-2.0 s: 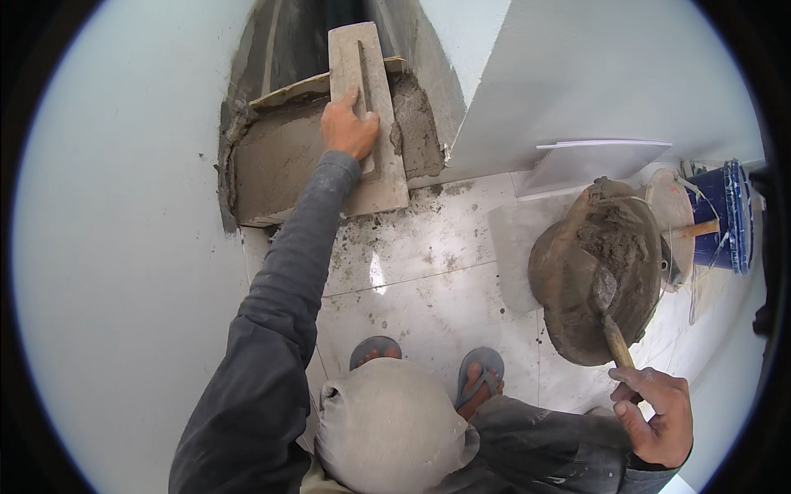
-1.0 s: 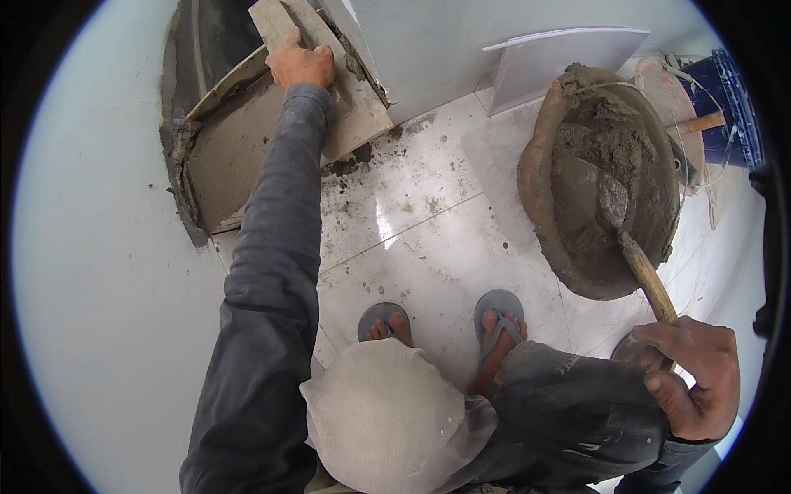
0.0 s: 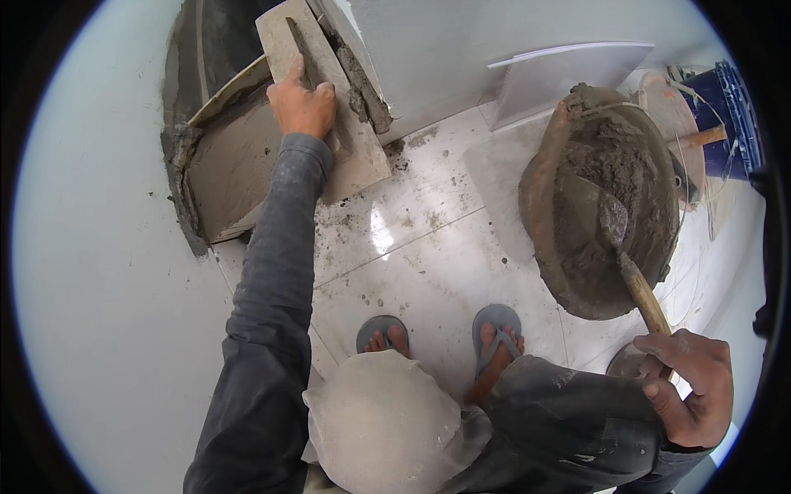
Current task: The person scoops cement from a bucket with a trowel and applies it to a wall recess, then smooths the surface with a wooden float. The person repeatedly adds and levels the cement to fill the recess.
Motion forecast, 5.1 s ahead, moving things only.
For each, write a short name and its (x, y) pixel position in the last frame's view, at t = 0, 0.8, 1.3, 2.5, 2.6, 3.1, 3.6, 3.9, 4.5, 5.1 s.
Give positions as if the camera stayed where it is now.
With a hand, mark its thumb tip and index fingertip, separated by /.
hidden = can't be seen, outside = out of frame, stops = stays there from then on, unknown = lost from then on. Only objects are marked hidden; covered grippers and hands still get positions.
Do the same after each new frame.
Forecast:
wooden float: (321, 99) (325, 90) (328, 82) (230, 143) (216, 155) (216, 157) (219, 164) (222, 161) (235, 148) (266, 124)
left hand: (323, 72)/(301, 47) (326, 69)/(304, 46) (327, 60)/(307, 37) (223, 141)/(206, 113) (211, 154)/(193, 128) (208, 156)/(186, 139) (209, 159)/(188, 141) (212, 156)/(192, 140) (225, 140)/(205, 119) (257, 114)/(235, 94)
right hand: (640, 383)/(645, 342) (640, 387)/(642, 347) (637, 389)/(639, 349) (627, 398)/(635, 354) (629, 399)/(637, 356) (628, 404)/(637, 357) (642, 390)/(651, 349) (635, 391)/(644, 345) (633, 394)/(641, 351) (637, 392)/(636, 353)

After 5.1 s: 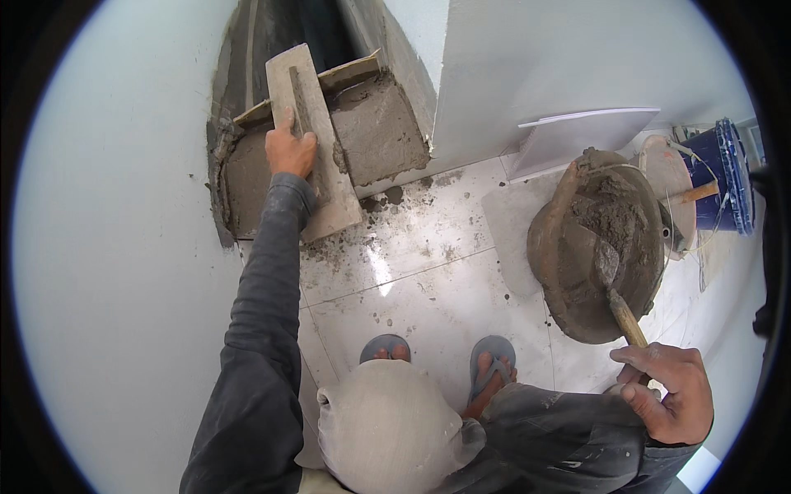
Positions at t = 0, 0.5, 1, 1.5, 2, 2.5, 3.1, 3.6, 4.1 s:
wooden float: (310, 140) (350, 118) (371, 111) (377, 113) (374, 106) (376, 105) (352, 116) (317, 138) (279, 151)
left hand: (305, 128)/(287, 104) (350, 106)/(329, 79) (374, 96)/(354, 70) (378, 98)/(361, 72) (383, 101)/(364, 74) (386, 94)/(364, 65) (361, 104)/(344, 74) (323, 125)/(305, 95) (279, 144)/(266, 114)

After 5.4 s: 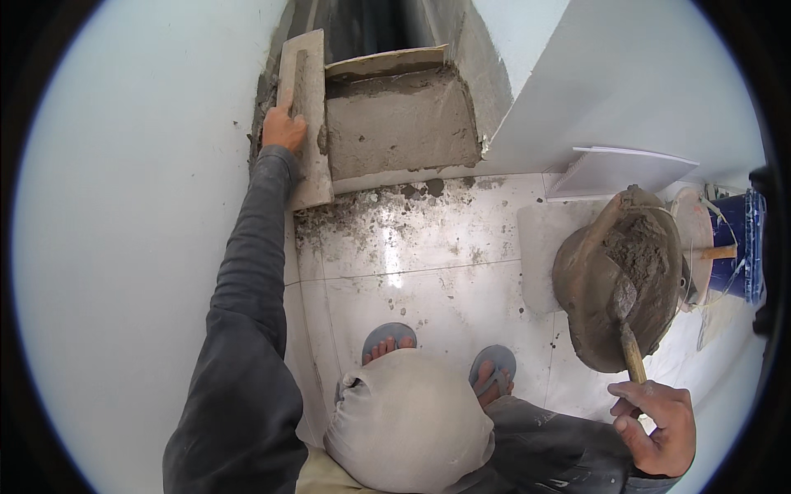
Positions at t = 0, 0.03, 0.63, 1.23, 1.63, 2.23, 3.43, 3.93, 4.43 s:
wooden float: (304, 119) (304, 117) (344, 106) (412, 102) (434, 91) stops
metal trowel with wooden handle: (624, 322) (624, 322) (624, 322) (624, 322) (624, 322) (624, 322) (359, 208) (316, 204) (297, 202)
left hand: (298, 122)/(289, 93) (298, 122)/(290, 92) (341, 106)/(334, 76) (415, 98)/(404, 67) (441, 88)/(427, 54) (413, 132)/(408, 105) (342, 275)/(331, 254) (343, 280)/(333, 258) (348, 285)/(335, 268)
right hand: (614, 421)/(623, 390) (613, 422)/(621, 392) (613, 427)/(621, 395) (623, 432)/(628, 399) (618, 446)/(626, 412) (657, 388)/(665, 360) (343, 216)/(354, 214) (303, 219)/(315, 194) (282, 215)/(296, 192)

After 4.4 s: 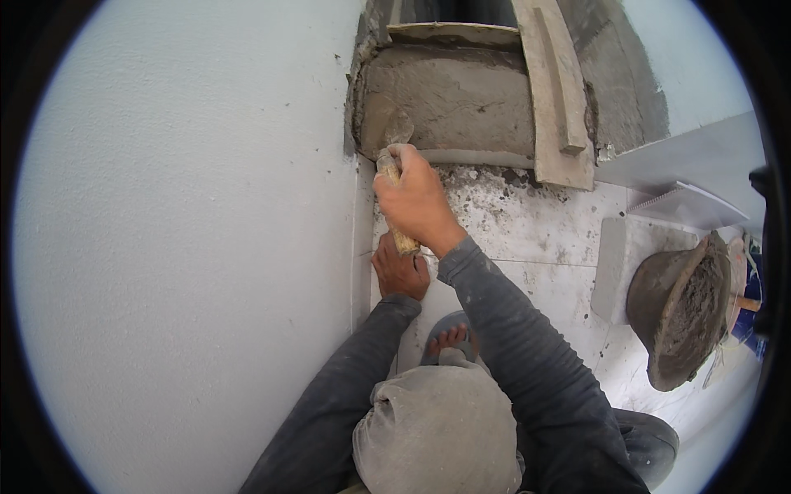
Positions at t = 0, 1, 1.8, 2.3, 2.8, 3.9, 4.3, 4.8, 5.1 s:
metal trowel with wooden handle: (391, 163) (391, 122) (459, 70) (434, 98) (387, 129) (395, 83) (432, 47) (411, 112) (382, 130)
right hand: (383, 176)/(396, 152) (381, 128)/(389, 111) (441, 84)/(463, 57) (426, 100)/(425, 102) (396, 119)/(382, 124) (388, 84)/(391, 89) (438, 54)/(432, 48) (426, 105)/(411, 105) (395, 122)/(378, 123)

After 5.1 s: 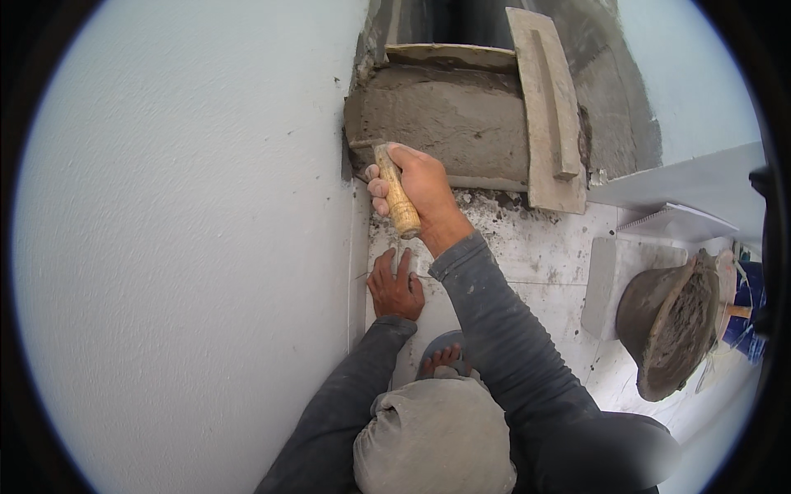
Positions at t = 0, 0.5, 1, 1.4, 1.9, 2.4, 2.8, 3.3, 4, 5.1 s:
metal trowel with wooden handle: (379, 154) (389, 171) (399, 141) (395, 230) (405, 220) (380, 201) (391, 229) (387, 193) (386, 160) (402, 136)
left hand: (412, 278)/(407, 253) (410, 278)/(404, 255) (411, 277)/(406, 252) (413, 276)/(396, 256) (416, 278)/(389, 251) (422, 281)/(398, 253) (414, 276)/(391, 254) (415, 277)/(408, 252) stops
right hand: (393, 148)/(376, 148) (403, 166)/(385, 166) (422, 140)/(405, 150) (414, 227)/(399, 212) (423, 219)/(404, 206) (401, 206)/(380, 194) (409, 225)/(389, 216) (410, 190)/(385, 184) (405, 154)/(378, 155) (415, 128)/(400, 138)

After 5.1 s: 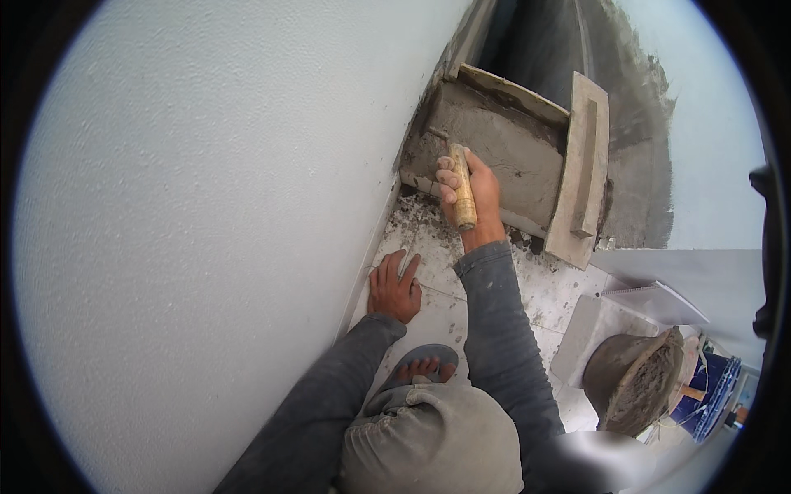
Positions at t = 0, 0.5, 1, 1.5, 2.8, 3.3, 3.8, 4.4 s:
metal trowel with wooden handle: (455, 151) (462, 144) (572, 173) (498, 206) (441, 189) (461, 216) (444, 189) (653, 141)
right hand: (469, 148)/(452, 152) (473, 139)/(453, 142) (584, 190)/(560, 165) (495, 222)/(498, 212) (435, 197)/(445, 202) (447, 240)/(459, 231) (435, 207)/(446, 206) (607, 166)/(639, 146)

